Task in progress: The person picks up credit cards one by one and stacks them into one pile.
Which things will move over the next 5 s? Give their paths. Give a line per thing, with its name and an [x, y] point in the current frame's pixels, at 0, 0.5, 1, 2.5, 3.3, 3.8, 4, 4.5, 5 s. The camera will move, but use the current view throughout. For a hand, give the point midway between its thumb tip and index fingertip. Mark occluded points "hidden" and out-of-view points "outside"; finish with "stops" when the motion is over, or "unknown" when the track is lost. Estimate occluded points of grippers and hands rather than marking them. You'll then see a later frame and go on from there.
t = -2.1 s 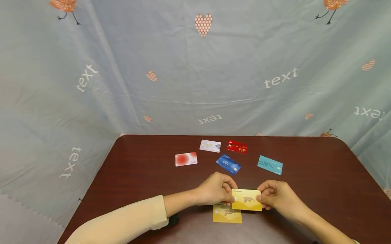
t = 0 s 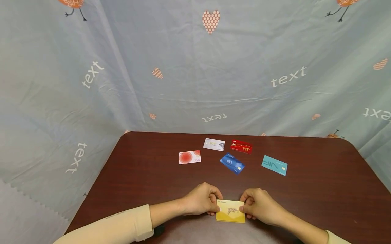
left hand: [213, 206] [211, 206] [211, 207] [213, 188] [210, 161] [214, 155] [215, 154] [218, 156] [219, 157]
right hand: [231, 207] [230, 207] [231, 208] [235, 194] [240, 174] [238, 167] [237, 166] [234, 166] [233, 170]

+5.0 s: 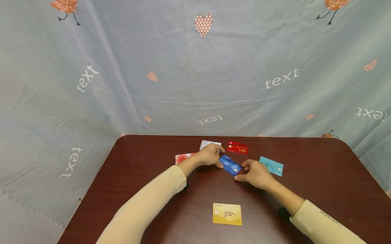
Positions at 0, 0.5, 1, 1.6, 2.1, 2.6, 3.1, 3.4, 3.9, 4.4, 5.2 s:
dark blue VIP card: [230, 166] [231, 165] [231, 166] [230, 166] [230, 167] [230, 167] [230, 167] [230, 167] [227, 168] [226, 169] [224, 177]
left hand: [215, 159] [216, 160] [216, 161] [216, 161] [216, 161] [214, 163] [215, 162] [215, 162] [212, 162] [210, 163] [210, 170]

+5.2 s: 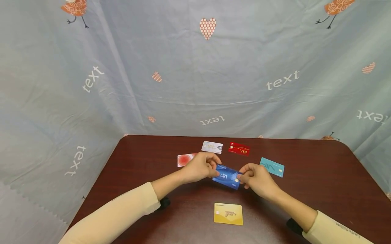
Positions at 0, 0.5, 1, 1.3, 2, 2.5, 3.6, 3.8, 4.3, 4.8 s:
dark blue VIP card: [227, 177] [228, 186] [230, 194] [230, 200] [230, 210] [229, 212] stops
left hand: [212, 170] [212, 178] [212, 187] [213, 193] [211, 201] [211, 206] [210, 206] [210, 206] [210, 206] [204, 191]
right hand: [229, 175] [230, 182] [231, 189] [231, 195] [230, 204] [230, 207] [229, 208] [229, 208] [229, 207] [226, 186]

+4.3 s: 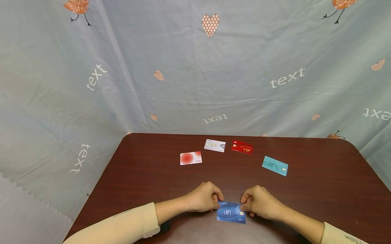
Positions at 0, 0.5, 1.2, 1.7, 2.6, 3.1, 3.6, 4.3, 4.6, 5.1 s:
left hand: [212, 204] [206, 189] [188, 163] [179, 153] [175, 153] [176, 155] [175, 159] [175, 159] [176, 157] [177, 156]
right hand: [231, 206] [228, 185] [216, 163] [203, 156] [192, 153] [192, 154] [191, 157] [191, 157] [193, 155] [195, 155]

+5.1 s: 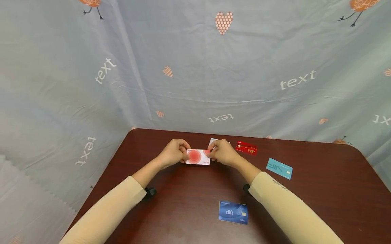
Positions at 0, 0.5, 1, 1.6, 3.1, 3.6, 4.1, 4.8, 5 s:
white card with red circles: [198, 157] [205, 162] [214, 167] [222, 175] [236, 198] [237, 207] [235, 211] stops
left hand: [182, 154] [188, 159] [197, 163] [205, 170] [217, 191] [218, 199] [217, 203] stops
right hand: [200, 154] [206, 158] [217, 164] [225, 171] [237, 192] [237, 200] [236, 206] stops

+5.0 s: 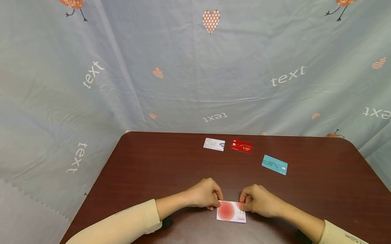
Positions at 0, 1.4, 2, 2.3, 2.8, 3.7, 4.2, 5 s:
left hand: [212, 204] [221, 178] [228, 165] [231, 160] [237, 158] [243, 159] [246, 163] [251, 165]
right hand: [231, 206] [249, 184] [263, 173] [269, 167] [276, 164] [273, 168] [270, 171] [270, 170]

